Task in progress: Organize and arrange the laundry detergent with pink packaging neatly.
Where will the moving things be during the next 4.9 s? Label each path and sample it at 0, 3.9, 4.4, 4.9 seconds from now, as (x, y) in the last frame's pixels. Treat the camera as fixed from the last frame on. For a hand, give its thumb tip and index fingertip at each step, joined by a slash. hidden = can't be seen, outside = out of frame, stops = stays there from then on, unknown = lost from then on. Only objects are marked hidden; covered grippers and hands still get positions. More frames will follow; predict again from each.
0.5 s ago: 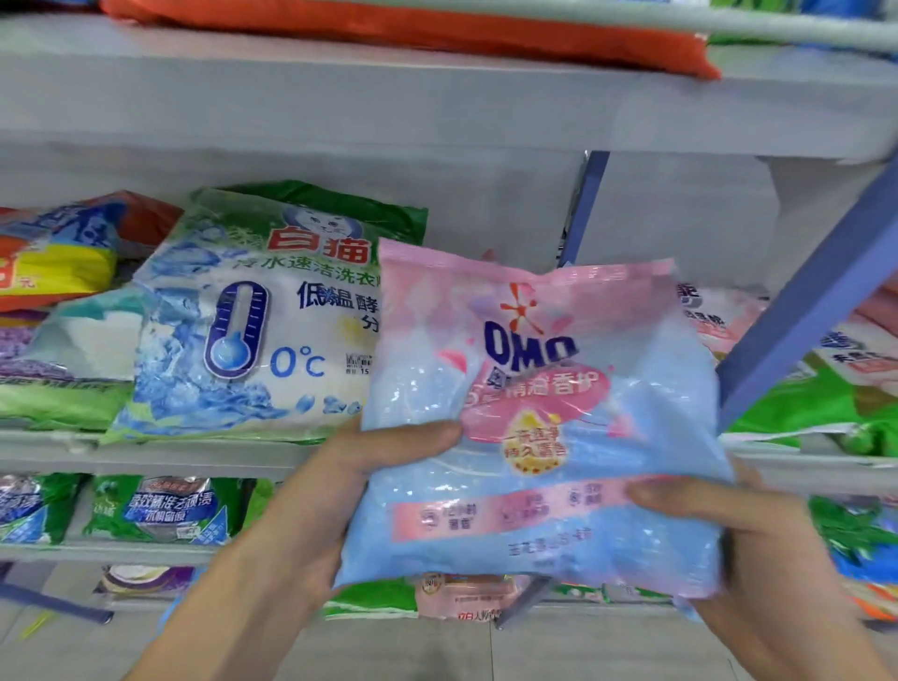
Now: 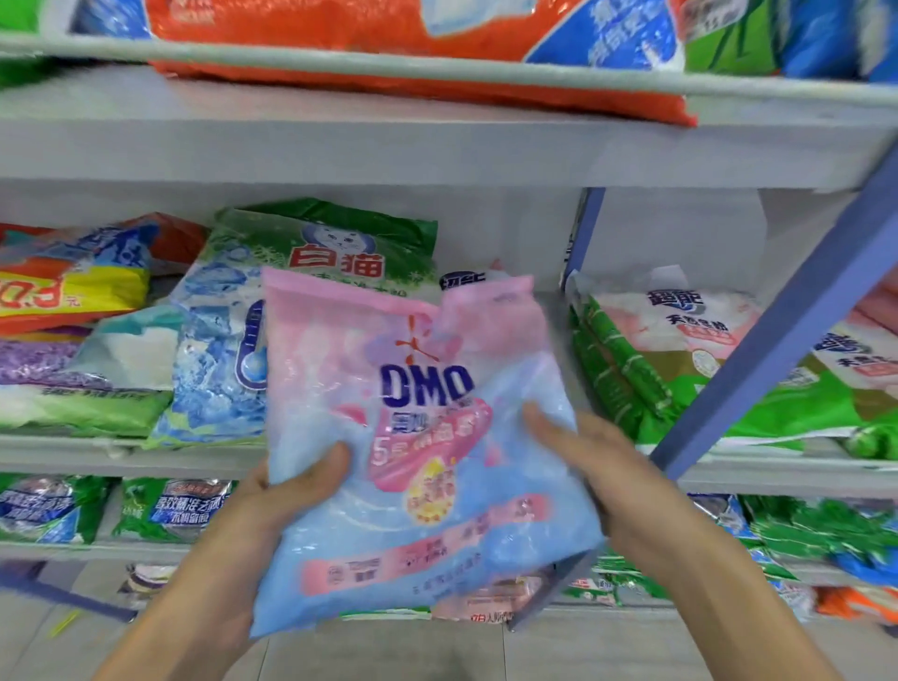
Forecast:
pink and blue OMO detergent bag: (424, 447) hidden hidden outside
green and white soap powder bag: (470, 285) hidden outside outside

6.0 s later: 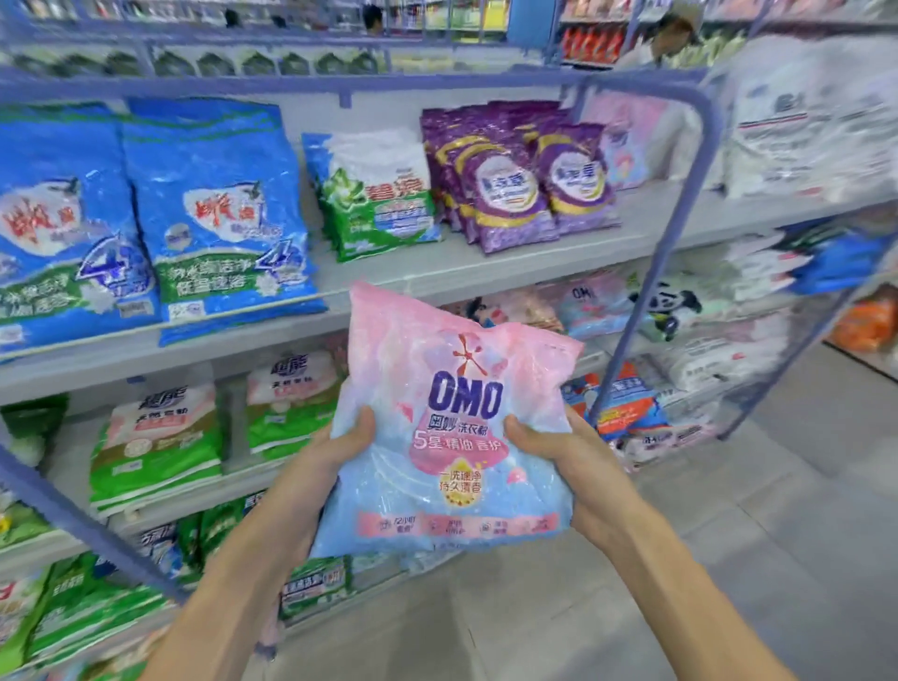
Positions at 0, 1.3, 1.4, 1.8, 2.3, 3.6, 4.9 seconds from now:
pink and blue OMO detergent bag: (452, 428) (642, 285) (634, 276) (582, 248) (505, 215) (508, 208) (495, 162)
left hand: (375, 415)/(400, 410) (757, 185)/(750, 192) (761, 181)/(754, 181) (693, 159)/(691, 169) (610, 146)/(604, 144) (628, 182)/(599, 172) (664, 316)/(634, 306)
right hand: (503, 432)/(499, 405) (849, 165)/(835, 173) (845, 157)/(829, 164) (761, 141)/(744, 153) (660, 125)/(657, 136) (656, 175)/(651, 164) (690, 300)/(676, 290)

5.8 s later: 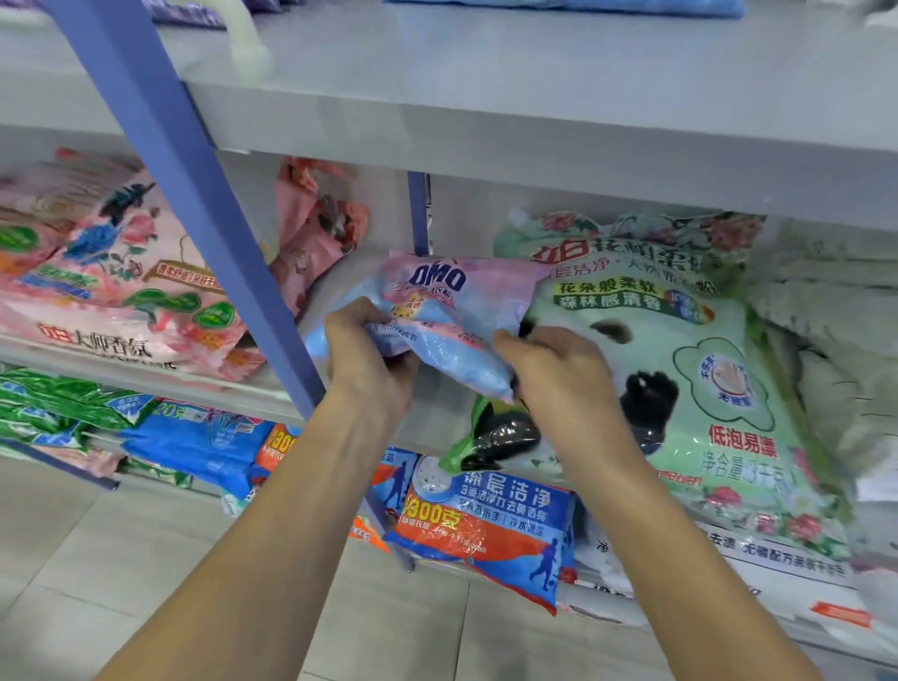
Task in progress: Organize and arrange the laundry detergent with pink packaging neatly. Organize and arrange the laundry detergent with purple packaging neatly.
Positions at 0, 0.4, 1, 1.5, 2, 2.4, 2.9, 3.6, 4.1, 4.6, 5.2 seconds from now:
pink and blue OMO detergent bag: (428, 316) (509, 376) (680, 456) hidden hidden outside outside outside outside stops
left hand: (388, 318)/(381, 317) (484, 388)/(477, 382) (481, 407)/(521, 420) outside/(496, 575) unknown
right hand: (495, 335)/(504, 364) (537, 352)/(530, 362) (702, 469)/(734, 491) outside unknown

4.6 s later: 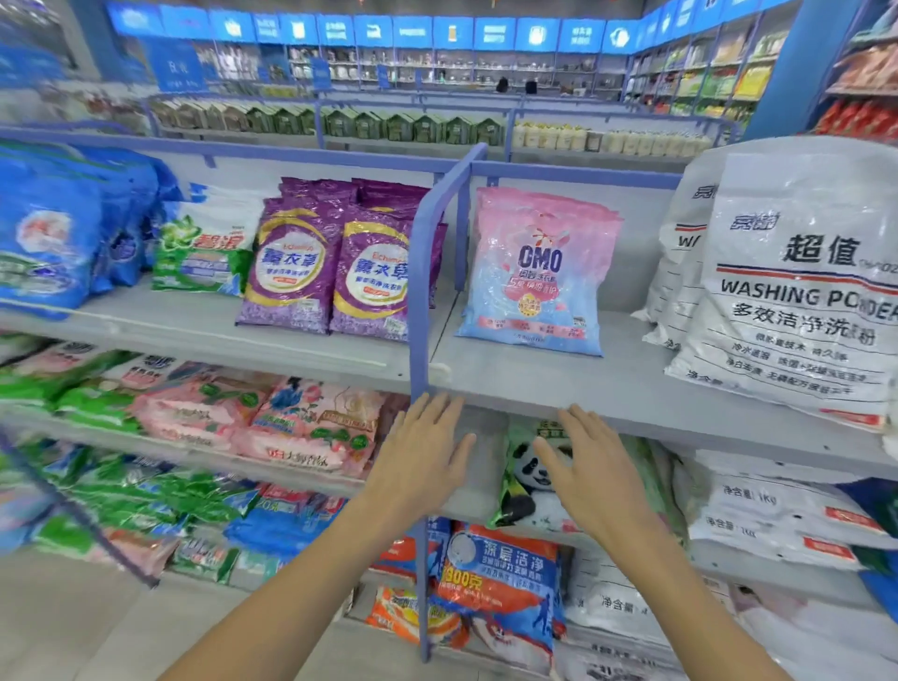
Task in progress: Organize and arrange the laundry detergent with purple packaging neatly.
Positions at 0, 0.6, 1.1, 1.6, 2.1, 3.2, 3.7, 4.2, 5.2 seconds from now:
left hand: (472, 432)/(457, 391) (231, 577)/(212, 528) outside outside outside outside outside outside outside
right hand: (542, 436)/(562, 402) (362, 548)/(384, 511) (39, 537)/(109, 482) outside outside outside outside outside outside

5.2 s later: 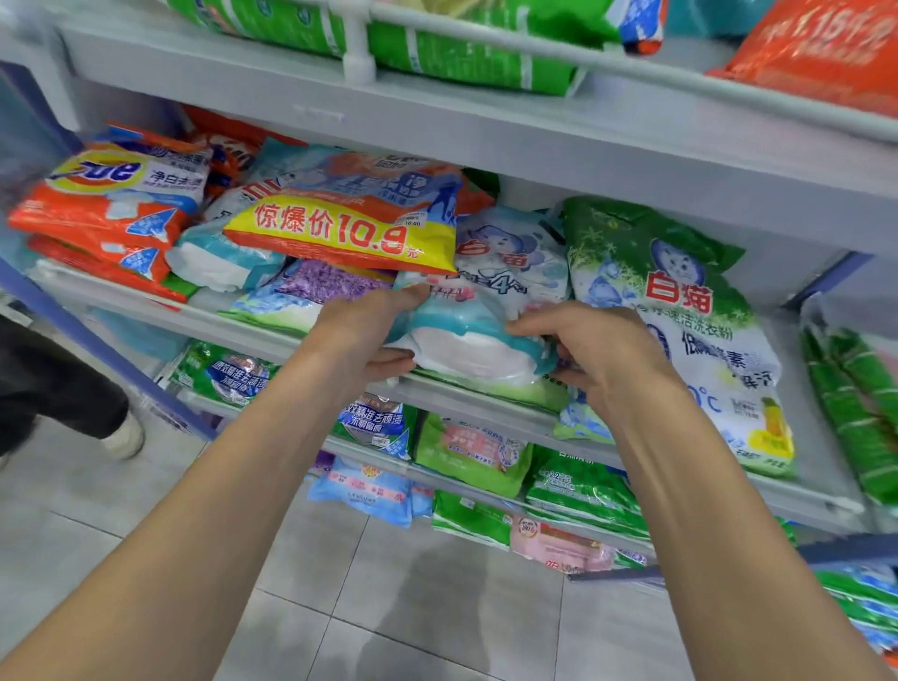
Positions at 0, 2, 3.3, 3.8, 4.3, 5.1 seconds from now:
green and white White Cat detergent bag: (683, 333) (747, 348) (734, 293) stops
teal White Cat detergent pouch: (484, 298) hidden (429, 296) (473, 315) (545, 285) (525, 279)
purple lavender detergent bag: hidden (577, 312) (585, 322) (666, 337) (665, 323) (611, 321)
purple lavender detergent bag: (330, 282) (330, 282) (330, 282) (330, 282) (330, 282) (371, 295)
right hand: (506, 324)/(522, 315) (683, 349)/(702, 336) (574, 295)/(587, 311) (685, 326)/(661, 308) (662, 325)/(656, 302) (622, 316)/(603, 298)

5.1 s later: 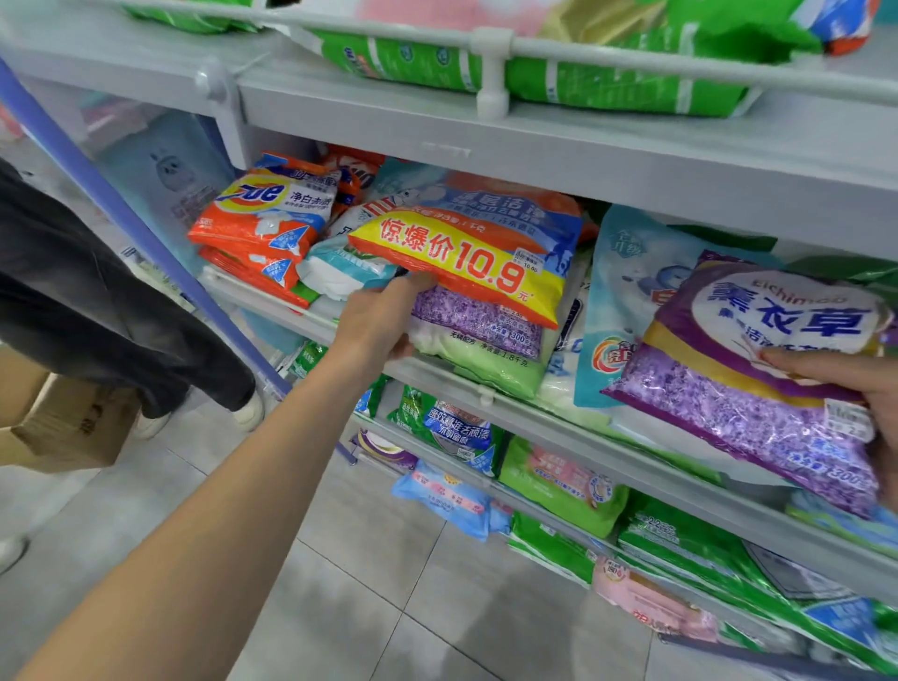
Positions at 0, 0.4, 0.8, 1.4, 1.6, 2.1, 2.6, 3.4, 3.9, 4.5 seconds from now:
purple lavender detergent bag: (758, 372) (742, 370) (741, 404) (828, 584) outside hidden hidden hidden hidden hidden
purple lavender detergent bag: (474, 317) (476, 311) (475, 390) (450, 599) hidden hidden hidden hidden hidden hidden
left hand: (436, 273)/(417, 301) (439, 281)/(434, 283) (435, 429)/(473, 380) outside/(440, 535) outside/(496, 654) unknown
right hand: (776, 370)/(748, 342) (746, 365)/(742, 324) (745, 419)/(728, 367) outside/(765, 526) outside unknown

